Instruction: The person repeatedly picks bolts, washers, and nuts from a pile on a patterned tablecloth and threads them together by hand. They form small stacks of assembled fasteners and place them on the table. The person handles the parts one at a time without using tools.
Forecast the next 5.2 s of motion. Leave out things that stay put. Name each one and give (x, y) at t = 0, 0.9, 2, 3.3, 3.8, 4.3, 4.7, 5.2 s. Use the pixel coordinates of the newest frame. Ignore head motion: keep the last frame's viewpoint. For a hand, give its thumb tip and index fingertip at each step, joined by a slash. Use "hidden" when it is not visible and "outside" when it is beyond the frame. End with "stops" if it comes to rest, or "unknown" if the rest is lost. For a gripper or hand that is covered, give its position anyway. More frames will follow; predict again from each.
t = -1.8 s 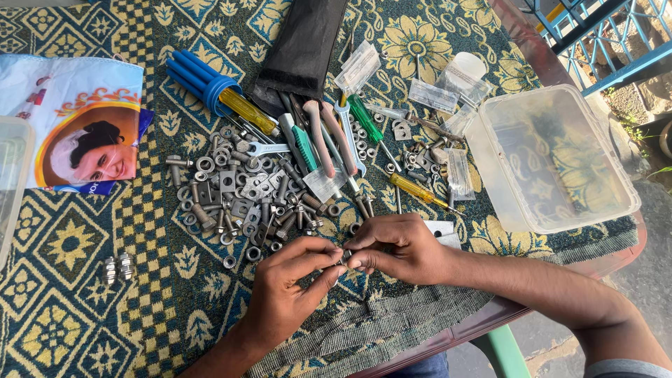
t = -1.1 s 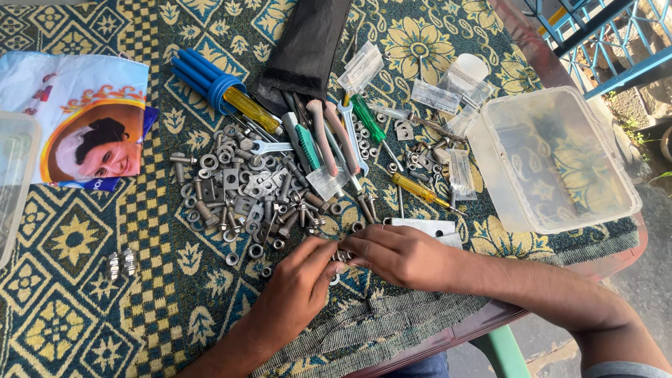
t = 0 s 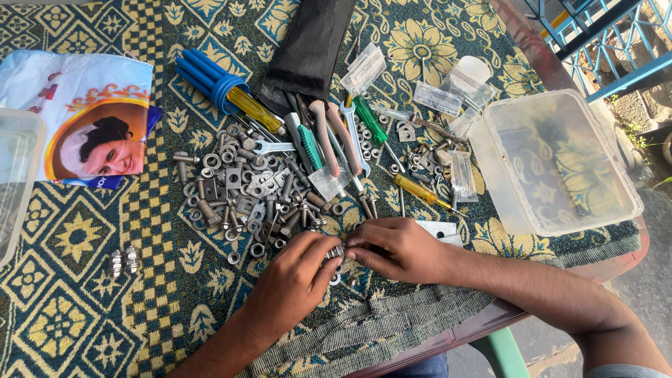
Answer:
steel bolt with stacked nuts: (335, 252) (92, 256) (99, 264) stops
left hand: (337, 263)/(336, 244) (97, 257)/(84, 257) (297, 237)/(299, 217) (341, 261)/(342, 248) (343, 264)/(342, 250) (341, 265)/(341, 253) (343, 268)/(342, 258) (346, 271)/(346, 263)
right hand: (352, 260)/(351, 247) (355, 287)/(347, 275) (369, 248)/(346, 240) (365, 245)/(358, 233) (367, 253)/(360, 240) (363, 257)/(356, 242) (364, 260)/(357, 244) (366, 267)/(361, 249)

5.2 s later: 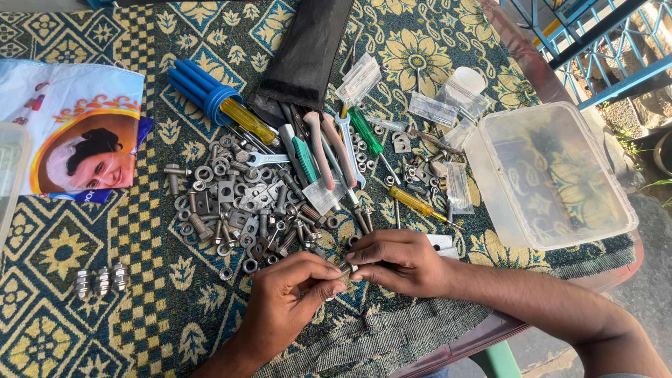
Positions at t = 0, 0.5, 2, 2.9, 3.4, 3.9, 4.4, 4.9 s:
steel hex nut: (354, 269) (354, 269) (357, 273) (352, 274) (349, 273) (349, 277) stops
right hand: (359, 281)/(354, 263) (363, 282)/(355, 263) (360, 288)/(372, 260) (367, 259)/(369, 234) (363, 289)/(372, 241) (355, 286)/(359, 264) (354, 290)/(355, 266) (353, 293)/(354, 273)

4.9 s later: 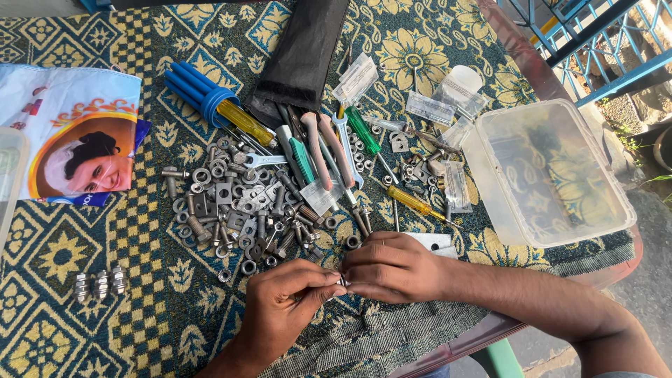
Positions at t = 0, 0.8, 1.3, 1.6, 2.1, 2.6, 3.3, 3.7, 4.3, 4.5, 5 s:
steel hex bolt: (344, 280) (350, 274) (349, 275) (349, 273) (346, 276) (347, 286) hidden hidden hidden (338, 307) (333, 269)
steel hex nut: (343, 280) (346, 275) (347, 276) (346, 274) (347, 276) (348, 286) hidden hidden hidden (339, 307) (328, 272)
left hand: (337, 288)/(336, 278) (335, 285)/(341, 274) (336, 288)/(339, 276) (337, 287)/(338, 275) (338, 288)/(330, 270) (346, 299)/(347, 277) (349, 335)/(355, 314) (354, 348)/(355, 331) (367, 361)/(368, 343) (344, 317)/(337, 298) (330, 281)/(325, 263)
right hand: (351, 294)/(352, 273) (353, 295)/(356, 250) (353, 287)/(350, 268) (350, 286)/(348, 268) (353, 287)/(345, 267) (356, 295)/(362, 285) (342, 253)/(328, 236) (342, 238)/(327, 225) (283, 267)/(266, 261) (310, 265)/(299, 253) (364, 264)/(357, 253)

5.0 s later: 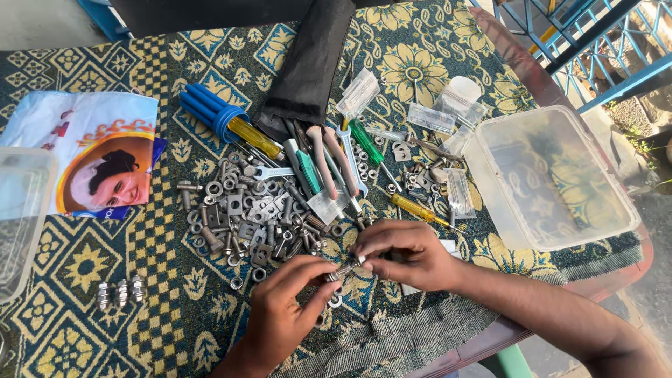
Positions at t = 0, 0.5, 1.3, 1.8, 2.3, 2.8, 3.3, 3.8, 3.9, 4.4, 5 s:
steel hex bolt: (338, 273) (343, 277) (328, 266) (337, 273) (344, 281) (351, 283) (346, 280) (352, 283) (352, 284) (350, 286) (345, 282)
steel hex nut: (333, 276) (341, 280) (325, 267) (332, 275) (341, 283) (349, 286) (344, 282) (349, 285) (349, 285) (348, 287) (343, 281)
steel hex nut: (360, 259) (354, 265) (357, 266) (359, 267) (358, 275) (365, 275) (356, 274) (357, 281) (356, 283) (353, 285) (348, 282)
left hand: (335, 284)/(330, 267) (342, 290)/(337, 271) (328, 275)/(325, 258) (335, 285)/(332, 267) (344, 292)/(337, 275) (348, 295)/(344, 283) (344, 290)/(339, 274) (345, 296)/(338, 285) (344, 296)/(338, 285) (347, 299)/(340, 290) (345, 302)/(344, 288)
right hand: (368, 268)/(362, 257) (367, 275)/(357, 267) (356, 331)/(342, 315) (365, 278)/(361, 265) (364, 284)/(355, 269) (371, 276)/(363, 266) (367, 292)/(373, 254) (364, 299)/(372, 273) (372, 296)/(373, 279) (374, 265)/(367, 244) (357, 286)/(351, 283)

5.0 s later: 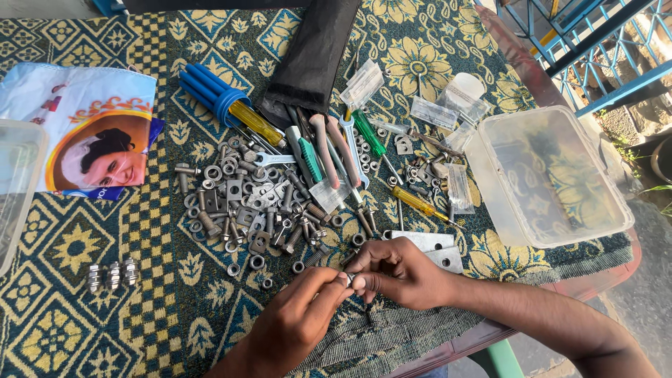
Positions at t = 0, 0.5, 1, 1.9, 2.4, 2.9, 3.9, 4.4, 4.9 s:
steel hex bolt: (345, 278) (326, 265) (282, 236) (260, 234) (324, 263) (332, 268) (331, 269) (330, 268) (340, 274)
steel hex nut: (343, 277) (322, 267) (279, 238) (257, 236) (322, 264) (327, 269) (327, 269) (327, 269) (337, 276)
steel hex nut: (349, 278) (329, 264) (285, 235) (265, 232) (327, 262) (334, 267) (333, 267) (332, 267) (344, 274)
steel hex nut: hidden hidden hidden hidden (337, 258) (347, 263) (348, 264) (351, 266) (353, 268)
left hand: (345, 298)/(344, 284) (327, 279)/(321, 253) (282, 247)/(280, 225) (264, 245)/(257, 224) (326, 275)/(325, 254) (330, 279)/(331, 260) (333, 276)/(331, 259) (334, 277)/(330, 259) (342, 286)/(339, 266)
right hand: (358, 282)/(351, 279) (350, 283)/(337, 256) (299, 300)/(283, 297) (281, 273)/(274, 258) (349, 261)/(339, 252) (354, 271)/(350, 255) (352, 267)/(350, 249) (381, 292)/(371, 278) (364, 274)/(348, 261)

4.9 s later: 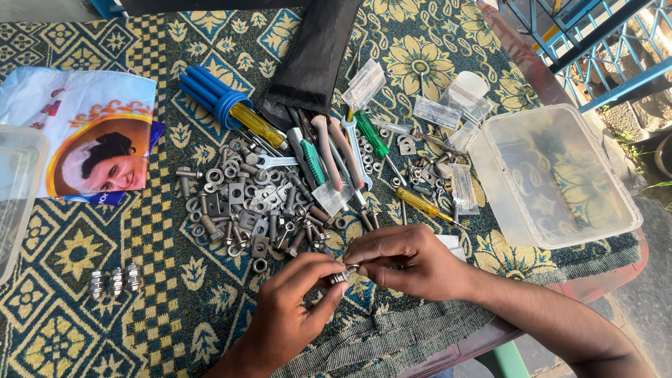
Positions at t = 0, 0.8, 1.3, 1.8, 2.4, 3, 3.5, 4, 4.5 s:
steel hex bolt: (341, 275) (350, 278) (337, 272) (341, 274) (346, 275) (306, 259) (61, 273) (74, 285) (74, 285)
left hand: (343, 287)/(339, 267) (348, 288)/(344, 276) (337, 282)/(335, 266) (339, 285)/(337, 270) (342, 289)/(343, 274) (300, 268)/(326, 245) (65, 285)/(56, 269) (53, 271)/(60, 259) (211, 213)/(214, 193)
right hand: (365, 275)/(348, 262) (360, 257)/(369, 273) (368, 272)/(366, 233) (372, 249)/(368, 215) (358, 278)/(349, 270) (356, 270)/(345, 265) (360, 272)/(348, 270) (360, 272)/(349, 270) (370, 239)/(368, 230)

